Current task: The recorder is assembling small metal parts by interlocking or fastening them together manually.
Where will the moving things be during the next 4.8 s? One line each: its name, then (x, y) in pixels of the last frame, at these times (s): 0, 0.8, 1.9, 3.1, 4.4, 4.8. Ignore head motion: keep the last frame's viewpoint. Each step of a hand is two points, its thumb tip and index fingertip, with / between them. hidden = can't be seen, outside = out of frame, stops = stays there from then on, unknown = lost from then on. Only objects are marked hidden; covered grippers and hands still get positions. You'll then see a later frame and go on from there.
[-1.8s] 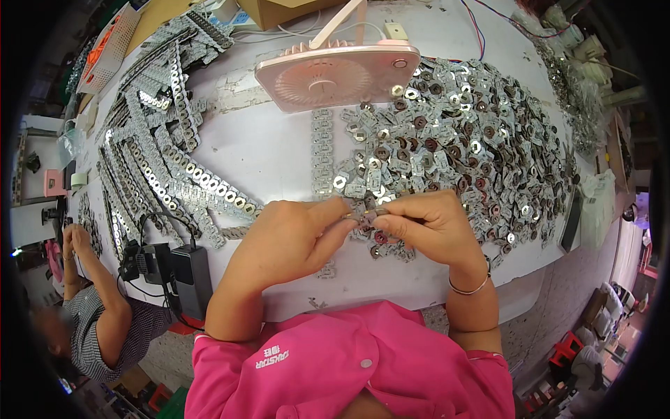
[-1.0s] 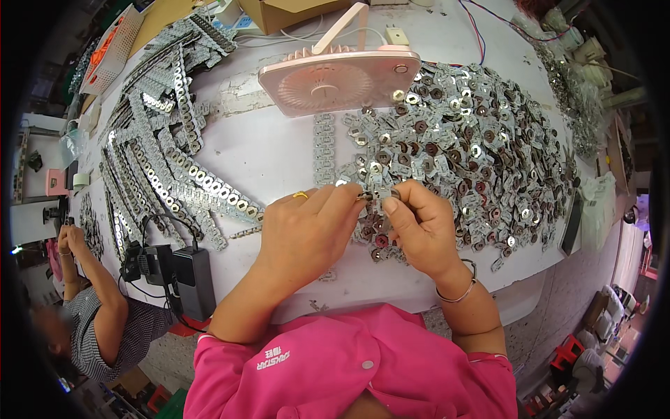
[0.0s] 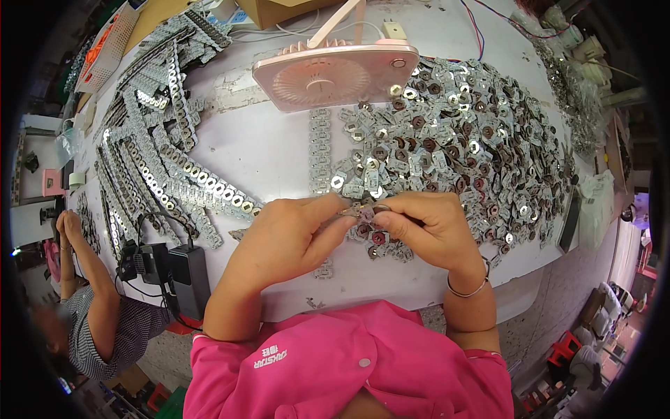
grey metal strip of linked parts: (325, 222) (319, 212) (312, 208) (338, 216) (369, 197) (364, 192)
left hand: (345, 221)/(341, 217) (356, 221)/(355, 207) (351, 210)/(360, 189) (360, 220)/(361, 210) (344, 212)/(360, 192) (335, 197)/(359, 174)
right hand: (380, 221)/(384, 217) (388, 199)/(386, 202) (387, 193)/(383, 207) (383, 206)/(385, 217) (383, 197)/(391, 202) (388, 185)/(393, 186)

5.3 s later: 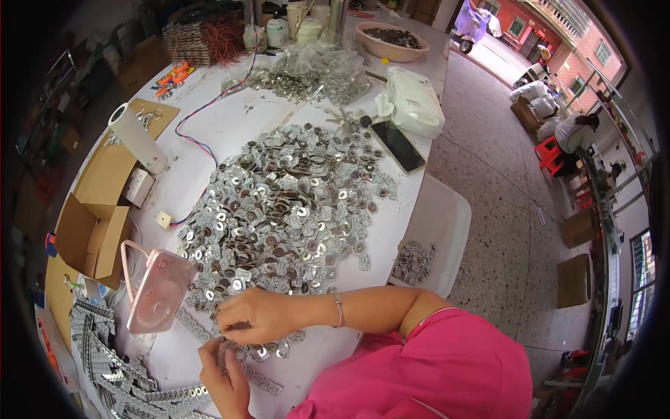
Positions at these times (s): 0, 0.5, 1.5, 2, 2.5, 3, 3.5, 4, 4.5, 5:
grey metal strip of linked parts: (224, 346) (236, 359) (233, 335) (248, 335) (236, 334) (231, 347) (243, 369) (234, 338) (248, 338) (237, 334)
left hand: (227, 350)/(227, 343) (233, 362)/(236, 355) (237, 351)/(227, 343) (255, 348)/(248, 339) (241, 350)/(229, 337) (237, 353)/(227, 345) (248, 369)/(244, 362) (241, 348)/(229, 346) (258, 350)/(252, 347) (240, 348)/(230, 343)
right hand: (233, 335)/(234, 330) (244, 355)/(245, 348) (236, 325)/(242, 323) (235, 318)/(244, 320) (237, 329)/(246, 329) (240, 330)/(238, 324) (242, 347)/(250, 352) (236, 331)/(244, 328) (235, 323)/(244, 323) (239, 330)/(248, 330)

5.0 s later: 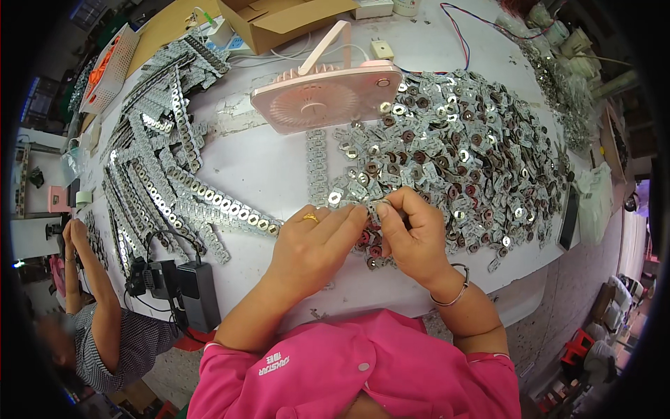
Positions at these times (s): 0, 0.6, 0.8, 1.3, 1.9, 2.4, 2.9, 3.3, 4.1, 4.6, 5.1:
grey metal strip of linked parts: (370, 212) (350, 217) (345, 239) (362, 212) (374, 206) (345, 227) (364, 214) (369, 212) (343, 222) (368, 212) (354, 210)
left hand: (354, 224)/(359, 214) (347, 224)/(346, 215) (349, 249)/(345, 239) (348, 223)/(346, 216) (353, 231)/(360, 214) (346, 237)/(345, 223) (352, 219)/(353, 207) (356, 221)/(358, 207) (356, 225)/(354, 211) (355, 218)/(360, 204) (354, 213)/(355, 194)
right hand: (377, 210)/(382, 218) (384, 213)/(382, 204) (378, 236)/(376, 235) (375, 213)/(380, 216) (388, 202)/(392, 202) (378, 229)/(375, 230) (380, 209)/(384, 213) (385, 205)/(389, 212) (385, 209)/(378, 217) (384, 206)/(383, 217) (385, 212)/(386, 210)

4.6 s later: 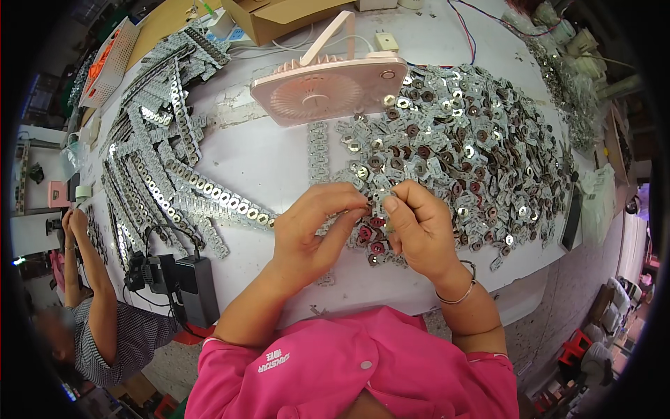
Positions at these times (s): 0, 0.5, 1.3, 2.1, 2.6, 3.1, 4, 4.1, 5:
grey metal strip of linked parts: (368, 207) (355, 205) (354, 209) (366, 196) (357, 227) (371, 205) (365, 209) (365, 210) (364, 221)
left hand: (356, 213)/(361, 200) (354, 208)/(356, 189) (356, 215)/(355, 202) (353, 207)/(356, 191) (353, 233)/(349, 221) (355, 216)/(363, 202) (351, 212)/(350, 197) (350, 211)/(349, 197) (346, 221)/(348, 211)
right hand: (386, 201)/(385, 212) (387, 207)/(388, 205) (384, 204)/(376, 213) (387, 199)/(387, 199) (377, 229)/(375, 234) (383, 205)/(383, 213) (383, 214)/(379, 212) (383, 215)/(379, 214) (377, 220)/(374, 224)

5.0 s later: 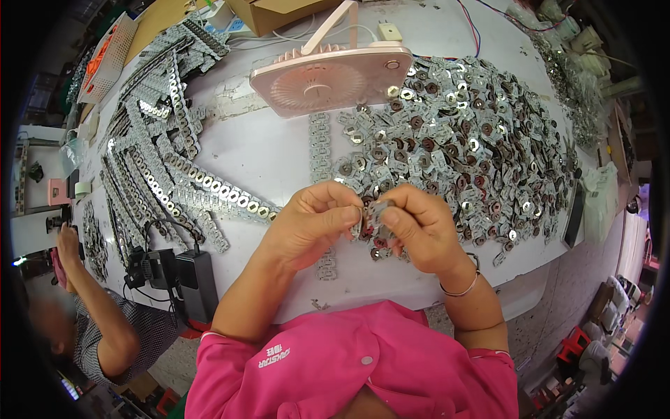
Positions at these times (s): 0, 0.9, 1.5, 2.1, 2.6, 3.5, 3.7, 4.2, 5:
grey metal strip of linked parts: (367, 215) (377, 196) (372, 207) (368, 214) (372, 204) (376, 198) (352, 192) hidden hidden
grey metal strip of linked parts: (321, 178) (321, 178) (321, 178) (321, 178) (321, 178) (321, 178) (321, 178) (324, 225) (336, 209)
left hand: (349, 215)/(351, 204) (358, 207)/(361, 197) (357, 219)/(363, 201) (353, 207)/(362, 197) (358, 205)/(365, 187) (364, 213)/(364, 195) (355, 200)/(350, 175) (319, 197)/(298, 152) (360, 205)/(365, 183)
right hand: (381, 214)/(378, 218) (389, 196)/(394, 205) (382, 217)/(377, 215) (374, 210)/(368, 219) (377, 198)/(370, 212) (386, 192)/(377, 205) (411, 182)/(412, 188) (427, 174)/(426, 181) (422, 192)/(419, 194)

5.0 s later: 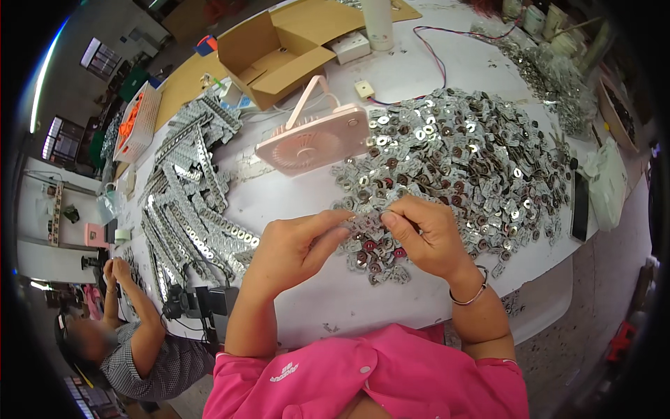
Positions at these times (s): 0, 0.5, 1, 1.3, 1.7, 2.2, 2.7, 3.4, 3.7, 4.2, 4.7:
grey metal strip of linked parts: (304, 230) (275, 248) (289, 251) (279, 240) (295, 236) (299, 232) (308, 233) (299, 246) (295, 247) (291, 237) (291, 242)
left hand: (343, 235)/(346, 218) (332, 248)/(334, 239) (336, 260)/(341, 251) (345, 241)/(346, 230) (349, 234)/(348, 219) (345, 233)/(355, 212) (359, 238)/(355, 222) (348, 253)/(350, 243) (351, 260)/(354, 248) (344, 234)/(342, 223) (344, 237)/(342, 224)
right hand: (388, 217)/(390, 220) (366, 239)/(368, 238) (360, 246)/(360, 252) (370, 227)/(374, 234) (374, 221)/(378, 233) (379, 218)/(381, 216) (380, 219)/(378, 218) (370, 238)/(368, 231) (370, 238)/(366, 238) (364, 234)/(368, 238) (366, 223)/(370, 230)

